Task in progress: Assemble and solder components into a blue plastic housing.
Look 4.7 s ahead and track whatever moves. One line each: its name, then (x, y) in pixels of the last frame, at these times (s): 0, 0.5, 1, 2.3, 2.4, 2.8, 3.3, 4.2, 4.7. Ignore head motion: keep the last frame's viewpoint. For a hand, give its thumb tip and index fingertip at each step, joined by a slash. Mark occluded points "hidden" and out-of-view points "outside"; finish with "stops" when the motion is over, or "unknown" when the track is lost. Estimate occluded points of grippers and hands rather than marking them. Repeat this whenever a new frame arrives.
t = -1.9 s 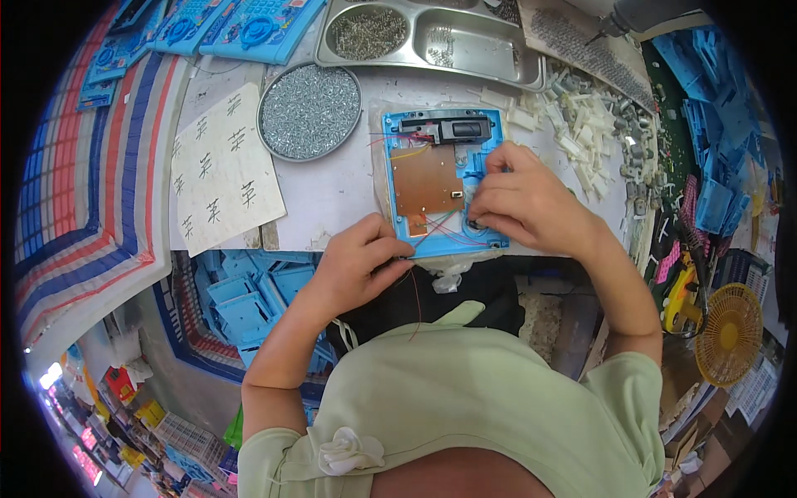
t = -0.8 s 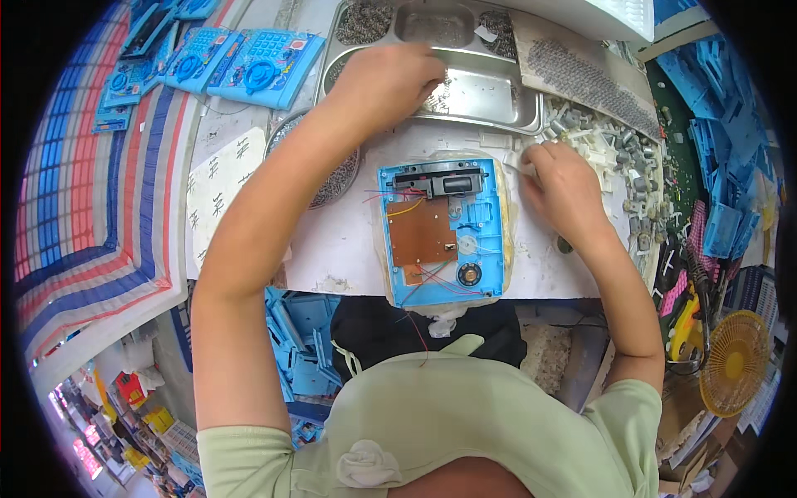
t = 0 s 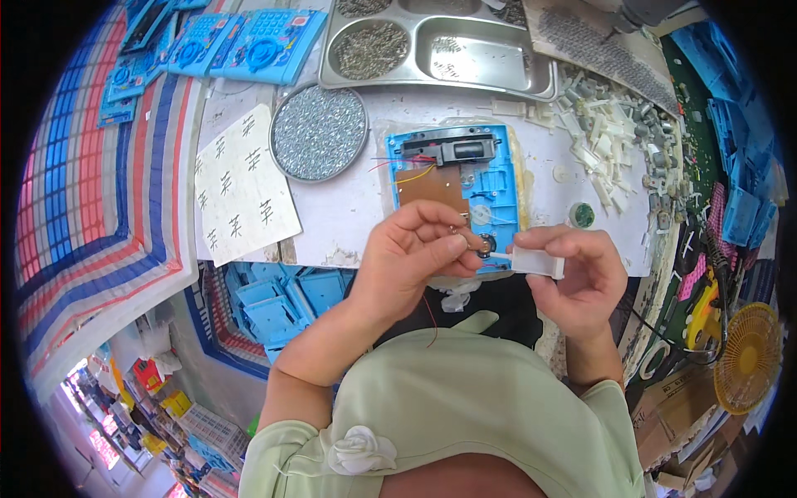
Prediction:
white plastic latch piece: (533, 261) (511, 276) (528, 277) (516, 220) (508, 217) (493, 215) stops
small grey motor with pulley: hidden hidden hidden hidden hidden hidden hidden (579, 210) (642, 221)
left hand: (454, 237)/(455, 216) (456, 243)/(456, 240) (493, 287)/(500, 266) (452, 198)/(450, 193) (453, 198)/(451, 193) (458, 196)/(454, 192) (443, 196)/(441, 194) (578, 228)/(547, 217) (550, 53)/(535, 46)
right hand: (532, 274)/(552, 240) (512, 285)/(526, 268) (529, 291)/(539, 268) (525, 239)/(529, 209) (518, 234)/(517, 206) (507, 230)/(504, 206) (557, 213)/(553, 186) (576, 239)/(584, 195) (648, 235)/(650, 221)

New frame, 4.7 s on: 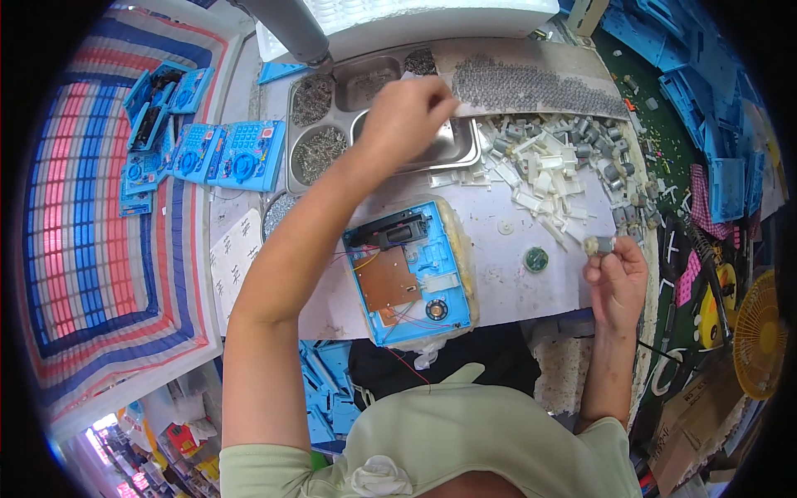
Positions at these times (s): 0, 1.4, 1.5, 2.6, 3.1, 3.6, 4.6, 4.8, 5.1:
small grey motor with pulley: (600, 245) (545, 253) (543, 256) (448, 329) (441, 331) (519, 265) (441, 248) hidden hidden
thin yellow wire: (366, 263) (366, 263) (366, 263) (366, 263) (366, 263) (366, 263) (366, 263) (378, 259) (392, 258)
left hand: (469, 112)/(458, 108) (421, 321)/(422, 315) (427, 323)/(428, 314) (427, 329)/(417, 326) (425, 330)/(418, 322) (443, 287)/(439, 263) (380, 291)/(364, 279) (376, 273)/(367, 266) (415, 290)/(410, 283)
right hand: (608, 258)/(611, 242) (553, 272)/(541, 239) (541, 284)/(532, 245) (448, 337)/(438, 314) (448, 335)/(433, 323) (518, 279)/(518, 254) (451, 250)/(444, 231) (427, 254)/(415, 231) (421, 272)/(398, 261)

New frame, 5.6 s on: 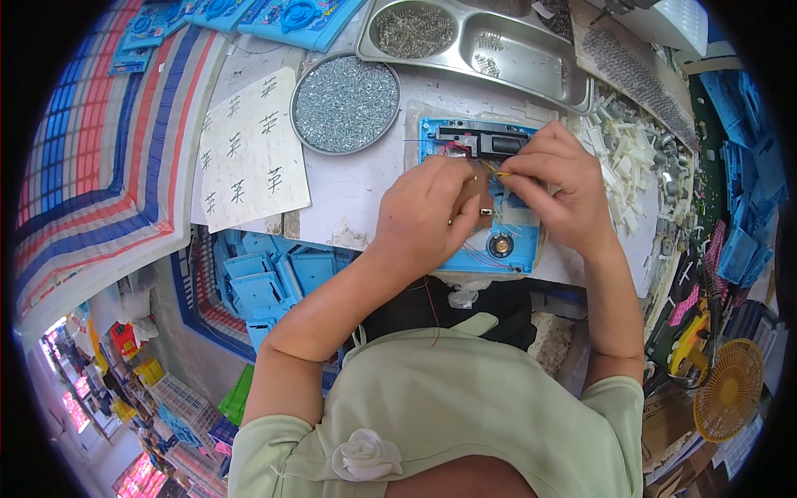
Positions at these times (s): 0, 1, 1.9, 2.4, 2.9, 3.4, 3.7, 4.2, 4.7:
black soldering iron: hidden hidden (676, 365) (583, 272) (580, 271) (581, 271) (581, 271) (590, 273) (597, 271)
left hand: (471, 201)/(473, 175) (505, 185)/(514, 175) (501, 193)/(508, 184) stops
right hand: (510, 189)/(506, 171) (571, 206)/(581, 201) (681, 361)/(685, 346) (567, 273)/(582, 256) (561, 267)/(578, 249) (564, 268)/(580, 250) (563, 267)/(578, 250) (571, 269)/(587, 251) (579, 271)/(597, 253)

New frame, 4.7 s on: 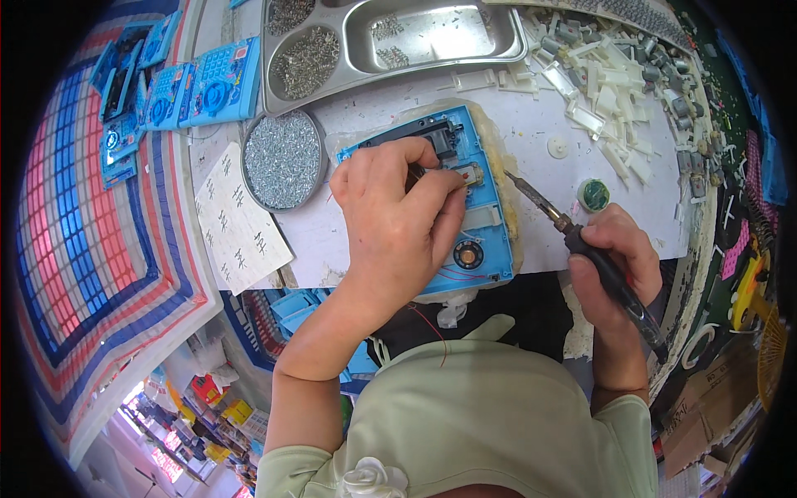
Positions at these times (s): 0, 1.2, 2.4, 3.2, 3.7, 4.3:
black soldering iron: (594, 258) (571, 247) (577, 251) (556, 206) (475, 138) (563, 215)
left hand: (450, 198)/(453, 183) (446, 181)/(456, 168) (452, 190)/(459, 161) (420, 181)/(411, 172) (426, 181)/(420, 171) (418, 184)/(407, 181)
right hand: (571, 262)/(589, 233) (540, 245)/(556, 216) (550, 244)/(568, 222) (531, 232)/(557, 164) (434, 158)/(436, 85) (544, 226)/(567, 175)

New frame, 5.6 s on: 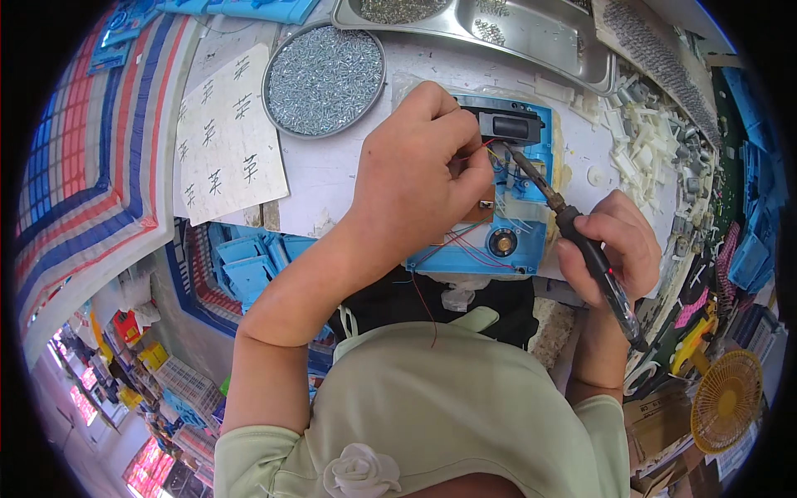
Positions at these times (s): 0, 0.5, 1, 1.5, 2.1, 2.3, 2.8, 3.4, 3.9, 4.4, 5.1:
black soldering iron: (582, 240) (575, 236) (575, 230) (589, 240) (624, 255) (647, 255) (638, 266) (597, 270) (598, 267) (596, 263) (620, 273)
left hand: (475, 152)/(465, 150) (477, 154)/(465, 154) (476, 152)/(468, 148) (474, 146)/(465, 146) (469, 178)/(468, 164) (497, 224)/(513, 213) (490, 218)/(502, 207) (475, 227)/(495, 218) stops
right hand: (555, 238)/(583, 217) (553, 226)/(576, 207) (552, 223)/(576, 201) (568, 239)/(594, 218) (615, 258)/(639, 239) (639, 256)/(660, 239) (630, 271)/(646, 249) (582, 284)/(590, 257) (579, 279)/(588, 253) (575, 274)/(584, 252) (605, 283)/(616, 258)

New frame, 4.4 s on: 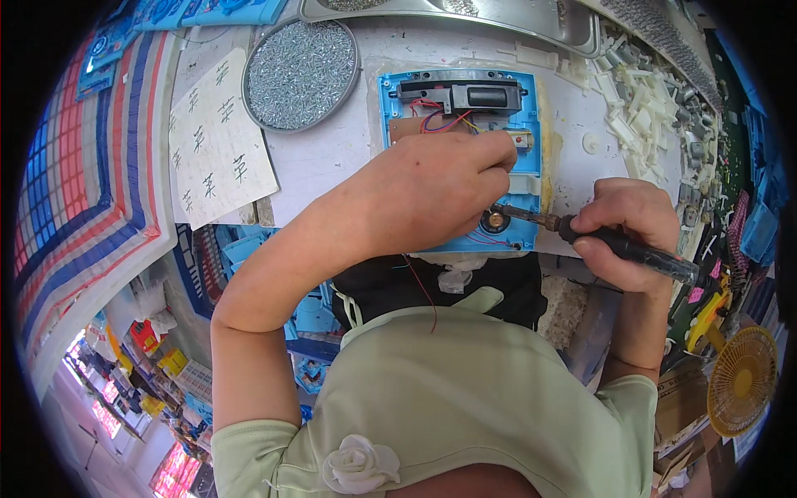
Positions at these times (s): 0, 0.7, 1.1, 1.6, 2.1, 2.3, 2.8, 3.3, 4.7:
black soldering iron: (596, 235) (623, 246) (645, 250) (621, 252) (600, 245) (598, 245) (684, 288) (729, 344) hidden
right hand: (574, 248)/(583, 224) (608, 256)/(618, 229) (635, 265)/(647, 234) (607, 265)/(617, 236) (582, 260)/(590, 230) (579, 259)/(588, 232) (683, 296)/(695, 274) (739, 326)/(738, 328) (534, 137)/(549, 138)

